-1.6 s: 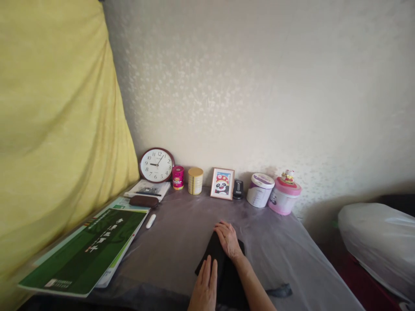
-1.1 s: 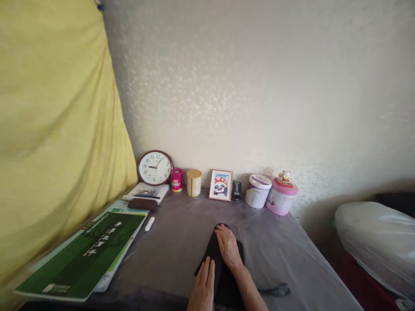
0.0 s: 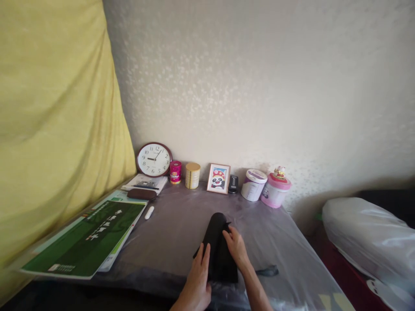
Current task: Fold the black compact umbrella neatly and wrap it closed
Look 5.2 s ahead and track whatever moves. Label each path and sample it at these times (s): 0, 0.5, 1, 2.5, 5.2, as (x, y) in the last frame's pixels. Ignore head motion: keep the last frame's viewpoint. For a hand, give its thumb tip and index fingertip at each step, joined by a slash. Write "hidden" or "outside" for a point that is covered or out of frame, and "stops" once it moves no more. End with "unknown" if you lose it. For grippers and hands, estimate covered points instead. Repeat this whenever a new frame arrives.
left hand: (201, 287)/(208, 246) (201, 286)/(205, 246) (197, 286)/(209, 246) (196, 283)/(199, 249) (199, 277)/(200, 240)
right hand: (225, 230)/(224, 227) (213, 228)/(213, 222) (211, 226)/(208, 223) (211, 226)/(205, 225) (221, 258)/(221, 242)

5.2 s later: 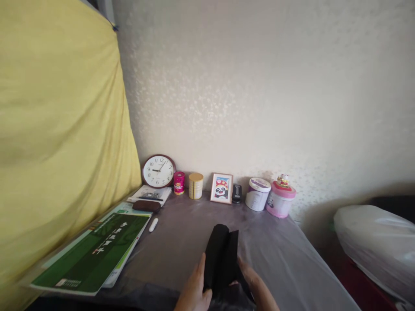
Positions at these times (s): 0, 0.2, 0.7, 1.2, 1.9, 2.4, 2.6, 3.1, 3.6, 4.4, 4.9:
left hand: (203, 295)/(204, 253) (204, 297)/(206, 255) (205, 297)/(206, 257) (204, 301)/(206, 258) (200, 297)/(200, 256) (203, 300)/(209, 266) (204, 299)/(209, 264) (206, 294)/(207, 260) (204, 302)/(206, 260) (201, 304)/(205, 262) (200, 300)/(206, 257)
right hand: (225, 274)/(225, 255) (243, 250)/(236, 248) (238, 259)/(240, 253) (217, 242)/(218, 235) (210, 243)/(205, 246) (207, 252)/(201, 257) (212, 236)/(206, 240) (247, 235)/(243, 236) (244, 249)/(240, 251) (214, 240)/(217, 232) (209, 242)/(206, 246)

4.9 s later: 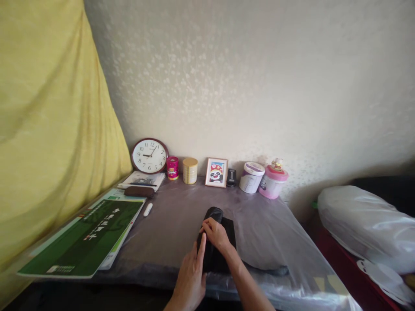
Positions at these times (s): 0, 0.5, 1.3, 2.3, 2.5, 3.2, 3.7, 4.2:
left hand: (198, 273)/(203, 237) (207, 262)/(205, 245) (203, 263)/(207, 239) (204, 264)/(204, 239) (204, 266)/(204, 238) (200, 272)/(204, 238) stops
right hand: (205, 223)/(203, 227) (204, 224)/(201, 229) (202, 232)/(197, 234) (238, 221)/(233, 223) (234, 225)/(230, 226) (218, 223)/(219, 216) (209, 222)/(212, 213) (206, 224)/(204, 219)

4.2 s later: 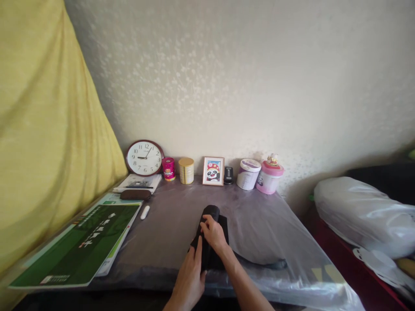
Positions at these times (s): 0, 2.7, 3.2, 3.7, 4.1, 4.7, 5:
black compact umbrella: (208, 238) (213, 230) (216, 232) (216, 236) (216, 236) (215, 240) (214, 240)
left hand: (198, 272)/(199, 239) (217, 279)/(207, 255) (221, 285)/(206, 248) (224, 284)/(218, 251) (215, 290)/(203, 246) (210, 292)/(201, 246) (216, 288)/(210, 253)
right hand: (204, 223)/(201, 218) (217, 215)/(220, 211) (218, 218)/(222, 212) unknown

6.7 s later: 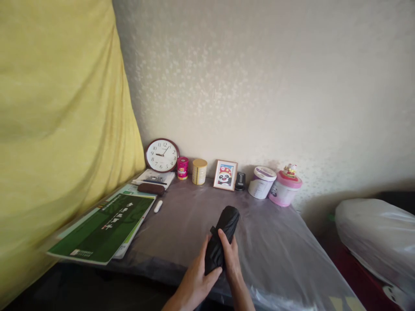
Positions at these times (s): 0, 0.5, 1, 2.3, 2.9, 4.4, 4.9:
black compact umbrella: (220, 240) (217, 239) (218, 240) (213, 239) (205, 239) (222, 238) (217, 239)
left hand: (217, 268)/(209, 235) (206, 266)/(212, 240) (206, 267)/(215, 245) (189, 283)/(205, 248) (192, 262)/(187, 242) (196, 265)/(195, 256) (197, 271)/(196, 263)
right hand: (221, 231)/(222, 228) (220, 239)/(218, 232) (223, 246)/(222, 245) (215, 236)/(210, 233) (246, 247)/(242, 245) unknown

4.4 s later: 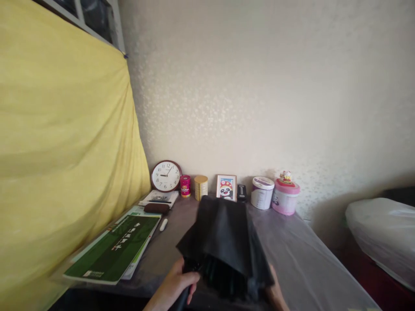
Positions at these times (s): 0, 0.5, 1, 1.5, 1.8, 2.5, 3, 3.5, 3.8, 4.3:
black compact umbrella: (224, 245) (219, 248) (228, 251) (236, 260) (234, 260) (236, 262) stops
left hand: (200, 273)/(199, 266) (202, 280)/(201, 274) (214, 288)/(217, 260) (213, 291)/(214, 254) (217, 294)/(214, 255) outside/(224, 268) (232, 302)/(230, 261) (222, 307)/(230, 261) (223, 304)/(230, 263) (220, 306)/(229, 260)

